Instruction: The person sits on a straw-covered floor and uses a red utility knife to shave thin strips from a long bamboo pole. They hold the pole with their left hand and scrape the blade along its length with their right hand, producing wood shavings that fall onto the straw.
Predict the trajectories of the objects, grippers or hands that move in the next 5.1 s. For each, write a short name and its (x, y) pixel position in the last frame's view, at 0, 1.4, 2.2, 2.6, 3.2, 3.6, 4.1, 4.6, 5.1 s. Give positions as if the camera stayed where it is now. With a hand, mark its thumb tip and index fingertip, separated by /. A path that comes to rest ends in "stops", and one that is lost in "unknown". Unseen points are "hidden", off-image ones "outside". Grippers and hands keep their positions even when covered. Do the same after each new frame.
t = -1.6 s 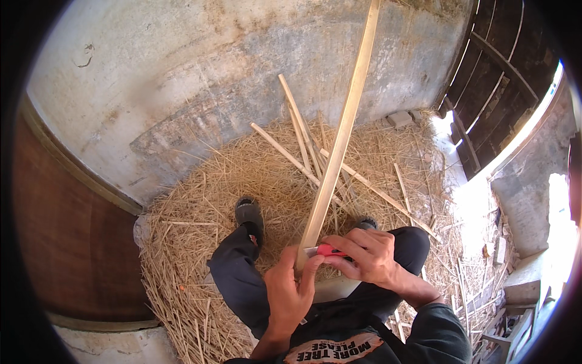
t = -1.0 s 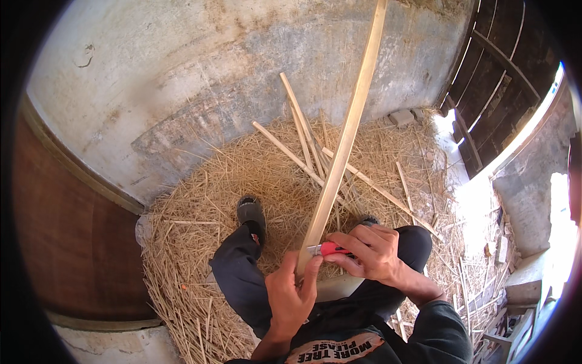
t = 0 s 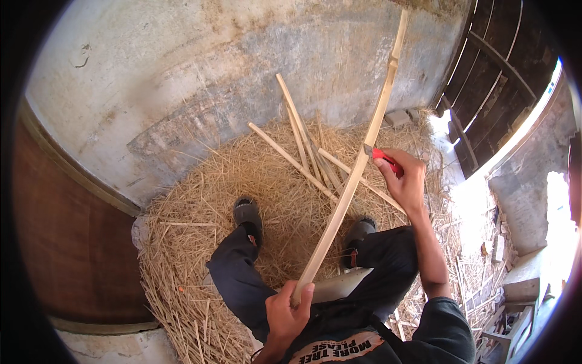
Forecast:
long flat bamboo strip: (353, 182) (344, 161) (338, 158) (347, 164) (354, 173) (342, 177) (351, 197) (358, 187) (358, 171)
red utility knife: (384, 159) (372, 202) (330, 255) (348, 235) (377, 180) (371, 168) (395, 122) (392, 148) (384, 154)
left hand: (310, 283)/(304, 289) (309, 268)/(312, 281) (316, 260)/(312, 263) (317, 264)/(312, 270) (314, 276)/(308, 284) (308, 286)/(303, 295) (306, 304)/(300, 312) (303, 293)/(306, 300) (313, 267)/(320, 262)
right hand: (372, 165)/(375, 158) (364, 206)/(363, 193) (324, 263)/(327, 244) (335, 242)/(341, 226) (358, 193)/(363, 181) (362, 169)/(366, 157) (393, 120)/(395, 121) (376, 140)/(365, 137) (374, 159)/(365, 149)

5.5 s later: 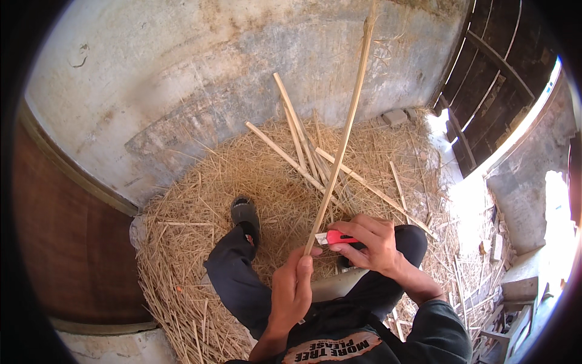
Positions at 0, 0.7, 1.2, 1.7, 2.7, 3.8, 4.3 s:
long flat bamboo strip: (339, 159) (336, 158) (339, 162) (346, 176) (343, 190) (353, 192) (351, 189)
red utility knife: (341, 238) (332, 243) (335, 243) (369, 200) (393, 157) (413, 139) (407, 133)
left hand: (307, 256)/(316, 251) (310, 254)/(310, 248) (309, 258)/(309, 255) (309, 278)/(309, 277) (302, 283)/(298, 283) (300, 289)/(300, 290) (290, 287)/(288, 289)
right hand: (331, 248)/(334, 226) (324, 252)/(326, 233) (327, 251)/(329, 230) (357, 204)/(362, 188) (380, 153)/(379, 144) (401, 126)/(394, 127) (411, 119)/(401, 115)

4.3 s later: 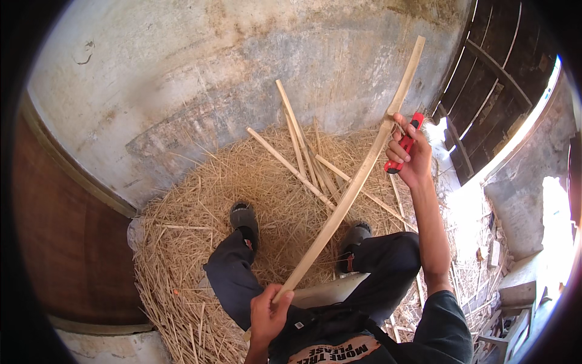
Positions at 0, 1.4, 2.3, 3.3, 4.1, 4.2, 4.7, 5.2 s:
long flat bamboo strip: (351, 196) (340, 174) (333, 162) (331, 175) (341, 199) (342, 198) (335, 192) (321, 174)
red utility knife: (406, 141) (357, 198) (335, 225) (344, 211) (387, 153) (385, 153) (388, 159) (371, 189)
left hand: (290, 291)/(288, 293) (307, 252)/(308, 246) (306, 248)/(306, 245) (303, 263)/(302, 262) (303, 297)/(303, 296) (302, 297)/(302, 297) (298, 282)/(301, 283) (292, 267)/(299, 258)
right hand: (410, 127)/(400, 124) (330, 206)/(323, 190) (327, 235)/(332, 216) (335, 215)/(339, 199) (377, 150)/(382, 142) (376, 151)/(378, 147) (377, 160)/(374, 157) (357, 194)/(360, 176)

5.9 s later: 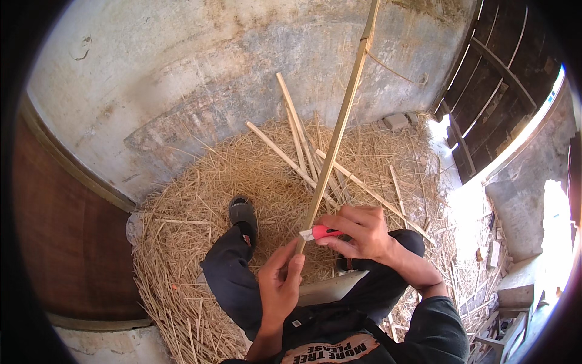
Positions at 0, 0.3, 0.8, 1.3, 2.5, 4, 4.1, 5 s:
long flat bamboo strip: (330, 161) (329, 160) (329, 166) (328, 171) (337, 200) (335, 203) (335, 203) (327, 201)
red utility knife: (326, 233) (324, 232) (329, 226) (331, 220) (371, 161) (384, 159) (384, 158) (366, 183)
left hand: (300, 256)/(300, 240) (300, 256)/(298, 238) (300, 260)/(298, 245) (297, 268)/(296, 251) (301, 293)/(300, 279) (285, 291)/(282, 277) (285, 290)/(282, 276) (293, 256)/(295, 252)
right hand: (320, 243)/(321, 221) (318, 242)/(320, 222) (322, 236)/(326, 216) (324, 229)/(328, 210) (360, 162)/(365, 152) (386, 148)/(370, 158) (387, 148)/(371, 158) (349, 184)/(349, 167)

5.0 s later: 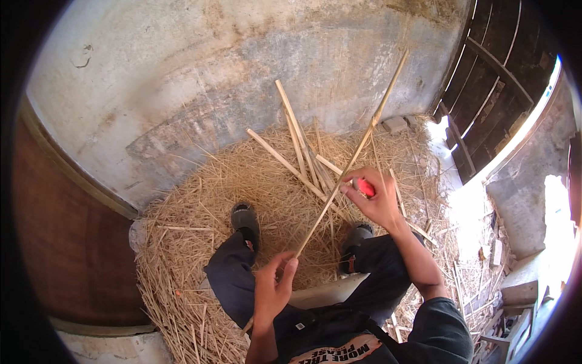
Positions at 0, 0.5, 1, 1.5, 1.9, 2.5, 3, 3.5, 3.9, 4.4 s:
long flat bamboo strip: (327, 205) (312, 211) (306, 211) (283, 209) (275, 229) (268, 157) (337, 139) (350, 159) (346, 174) (356, 178)
red utility knife: (365, 187) (387, 166) (392, 160) (410, 159) (335, 203) (325, 175) (348, 161) (362, 166) (387, 172) (392, 174)
left hand: (295, 260)/(297, 256) (276, 262)/(272, 254) (262, 267)/(257, 257) (251, 254)/(243, 245) (249, 251)/(241, 236) (207, 207)/(192, 188) (341, 203)/(309, 172) (330, 197)/(312, 170) (315, 201)/(312, 180) (295, 244)/(289, 198)
right hand: (348, 188)/(347, 171) (370, 161)/(374, 137) (375, 162)/(376, 162) (389, 158)/(381, 144) (332, 213)/(319, 194) (317, 182)/(312, 169) (332, 157)/(319, 149) (341, 169)/(327, 156) (357, 181)/(343, 153) (360, 179)/(351, 166)

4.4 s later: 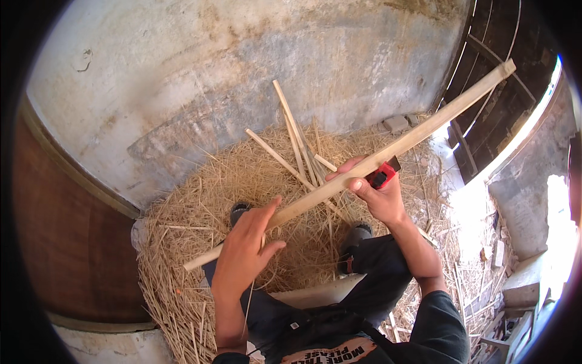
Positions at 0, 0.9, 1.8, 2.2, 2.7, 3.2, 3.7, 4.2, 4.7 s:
long flat bamboo strip: (346, 179) (326, 179) (297, 176) (302, 179) (303, 182) (307, 183) (332, 205) (309, 192) (317, 191)
red utility knife: (382, 175) (349, 180) (317, 227) (309, 230) (312, 226) (315, 219) (397, 136) (322, 233) (317, 241)
left hand: (285, 244)/(278, 199) (270, 224)/(261, 192) (289, 242)/(282, 220) (290, 239)/(288, 215) (288, 237)/(293, 237) (286, 241)/(291, 240) (286, 272)/(292, 276) (281, 254)/(288, 256) (292, 254)/(292, 252)
right hand: (347, 181)/(340, 167) (317, 182)/(311, 172) (309, 239)/(311, 215) (304, 240)/(304, 218) (307, 235)/(310, 215) (309, 229)/(312, 213) (386, 132)/(389, 126) (313, 240)/(315, 223) (309, 249)/(313, 231)

